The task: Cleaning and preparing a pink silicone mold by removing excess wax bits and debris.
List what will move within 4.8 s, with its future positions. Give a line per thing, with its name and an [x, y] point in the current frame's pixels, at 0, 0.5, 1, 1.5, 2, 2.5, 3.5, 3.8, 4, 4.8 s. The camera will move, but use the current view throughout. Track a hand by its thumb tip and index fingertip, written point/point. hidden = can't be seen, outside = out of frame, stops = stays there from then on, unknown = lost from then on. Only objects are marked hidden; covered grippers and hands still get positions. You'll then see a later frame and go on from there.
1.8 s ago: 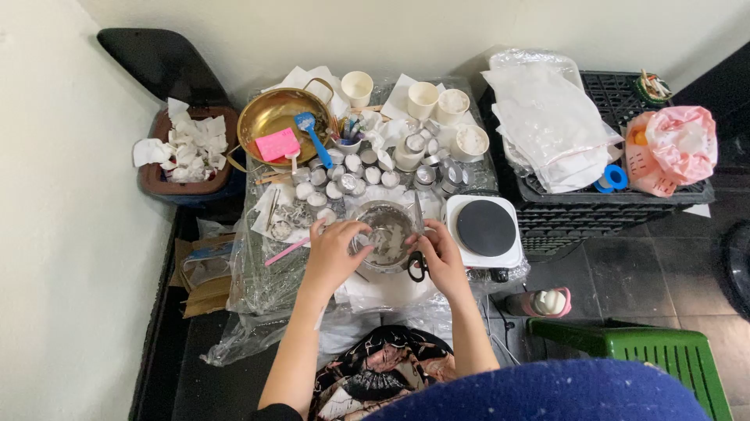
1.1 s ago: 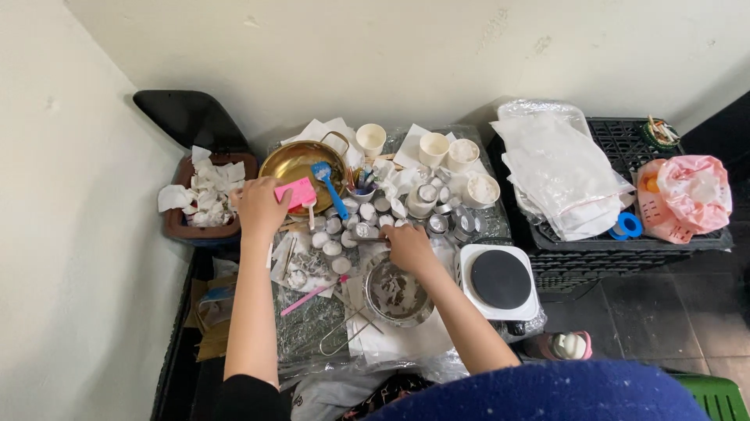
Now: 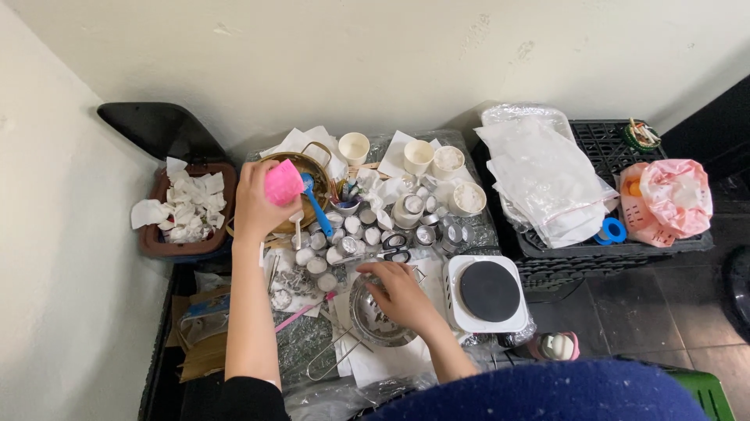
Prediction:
pink silicone mold: [282, 182] [380, 270] [381, 273] [375, 276] [376, 279] [377, 276] stops
left hand: [298, 195]/[277, 167] [397, 291]/[372, 246] [381, 274]/[376, 259] [378, 284]/[374, 273] [375, 282]/[372, 273] [355, 273]/[359, 267] [361, 280]/[368, 273] stops
right hand: [369, 286]/[360, 269] [403, 269]/[394, 261] [402, 264]/[403, 253] [382, 276]/[387, 267] [393, 270]/[393, 265] [393, 278]/[394, 268] [379, 281]/[384, 268] [380, 282]/[382, 269] [379, 282]/[382, 269] [375, 286]/[380, 272]

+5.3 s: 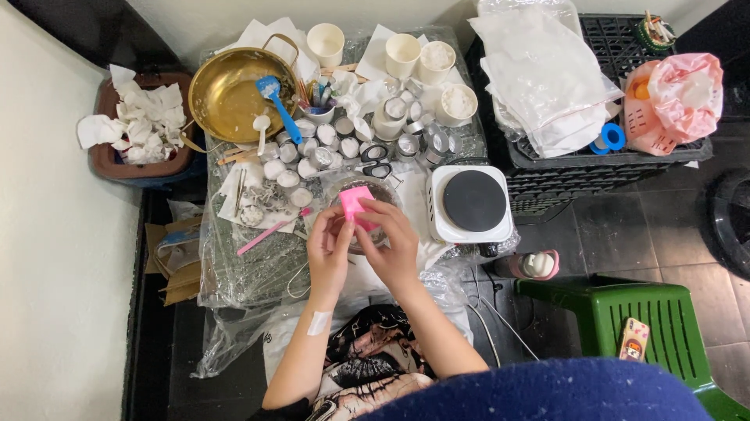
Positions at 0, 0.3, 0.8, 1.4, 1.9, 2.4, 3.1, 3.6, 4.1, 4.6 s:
pink silicone mold: [357, 206] [360, 207] [366, 210] [366, 213] [355, 202] [354, 202] [353, 202] [318, 206] [236, 218] [196, 229]
left hand: [349, 223]/[347, 211] [341, 220]/[339, 210] [345, 223]/[340, 209] [353, 227]/[347, 208] [348, 222]/[343, 207] [350, 224]/[344, 212] [349, 226]/[343, 214] [306, 225]/[298, 205] [230, 240]/[215, 217] [187, 248]/[177, 235]
right hand: [357, 227]/[362, 213] [369, 221]/[370, 208] [384, 212]/[395, 188] [387, 211]/[398, 197] [361, 225]/[367, 213] [360, 226]/[365, 214] [358, 226]/[364, 218] [361, 230]/[370, 220] [316, 221]/[315, 204] [255, 219]/[245, 212]

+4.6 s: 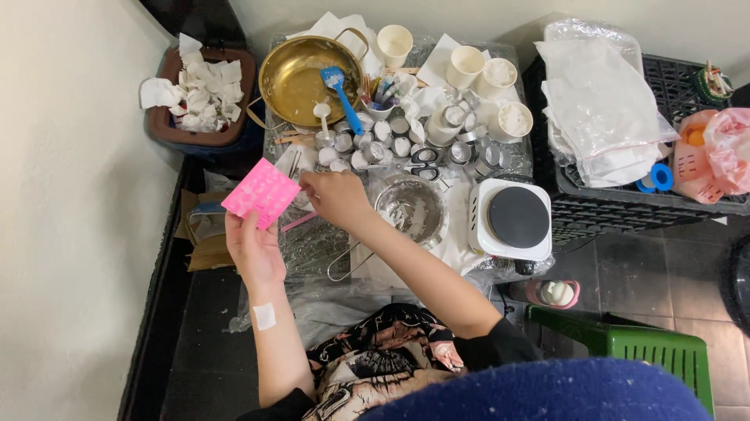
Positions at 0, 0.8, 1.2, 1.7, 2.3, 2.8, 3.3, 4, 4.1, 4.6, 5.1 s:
pink silicone mold: [261, 194] [364, 204] [412, 222] [405, 214] [400, 220] [399, 219] [391, 215] stops
left hand: [251, 210]/[243, 197] [357, 216]/[345, 199] [400, 228]/[396, 205] [398, 219]/[400, 211] [391, 215]/[396, 208] [396, 218]/[398, 206] [395, 216]/[387, 202] [398, 215]/[390, 203] stops
right hand: [312, 195]/[304, 187] [398, 208]/[396, 193] [437, 202]/[433, 190] [433, 209]/[434, 203] [416, 217]/[420, 204] [413, 219]/[420, 206] stops

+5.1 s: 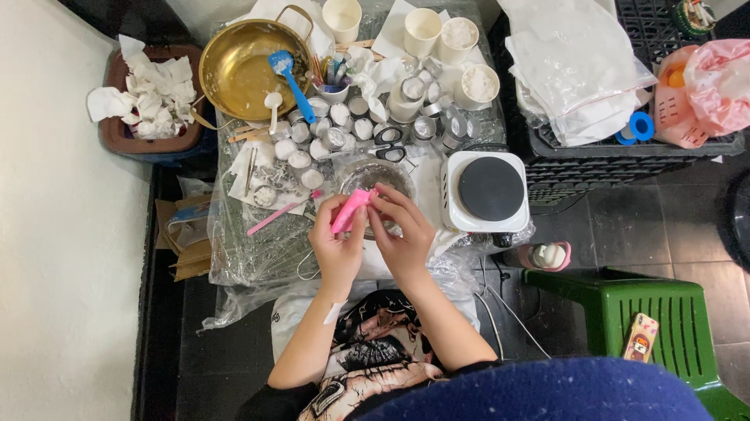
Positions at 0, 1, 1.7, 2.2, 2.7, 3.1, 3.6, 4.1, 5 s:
pink silicone mold: [350, 210] [359, 208] [354, 206] [304, 212] [206, 228] [261, 212] [341, 212] [352, 219] [347, 218]
left hand: [362, 208]/[351, 201] [351, 209]/[330, 187] [338, 213]/[326, 189] [288, 220]/[274, 198] [185, 241]/[168, 226] [246, 220]/[242, 207] [325, 213]/[332, 196] [332, 217]/[337, 203] [332, 216]/[331, 200]
right hand: [370, 207]/[374, 195] [369, 215]/[369, 207] [359, 219]/[359, 205] [322, 221]/[325, 213] [271, 198]/[268, 198] [291, 204]/[285, 188] [338, 211]/[341, 191] [348, 218]/[351, 202] [355, 215]/[359, 201]

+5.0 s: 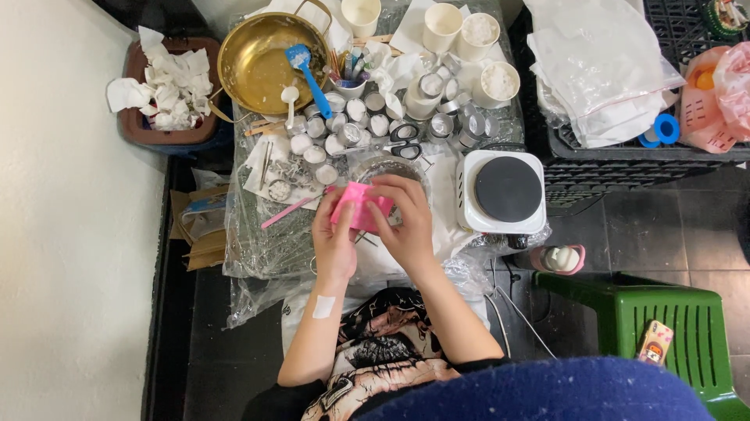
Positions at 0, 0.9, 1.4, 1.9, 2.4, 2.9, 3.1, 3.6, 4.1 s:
pink silicone mold: [361, 208] [368, 208] [373, 212] [387, 209] [389, 209] [389, 208] stops
left hand: [346, 206]/[345, 190] [364, 209]/[351, 195] [371, 211]/[327, 190] [380, 208]/[377, 198] [383, 205]/[375, 195] [374, 199]/[372, 189] [371, 198]/[370, 188] [358, 195]/[361, 186] [355, 194]/[360, 191]
right hand: [370, 205]/[374, 191] [385, 206]/[394, 175] [387, 208]/[388, 176] [389, 209]/[398, 174] [385, 209]/[397, 177] [383, 208]/[397, 178] [381, 209]/[400, 177] [387, 205]/[403, 175] [391, 200]/[405, 174]

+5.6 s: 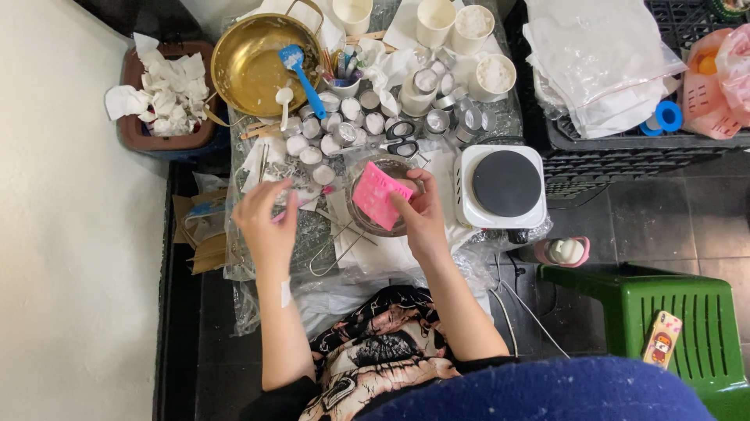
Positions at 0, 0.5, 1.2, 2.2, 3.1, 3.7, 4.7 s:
left hand: [295, 192]/[290, 185] [391, 202]/[384, 184] [381, 194]/[380, 186] [273, 195]/[266, 195] [376, 208]/[352, 171] [383, 206]/[379, 195] [377, 202]/[372, 197]
right hand: [394, 196]/[408, 173] [398, 198]/[413, 169] [392, 202]/[413, 168] [416, 188]/[412, 173] [397, 203]/[402, 175] [393, 207]/[400, 177] [389, 209]/[400, 176]

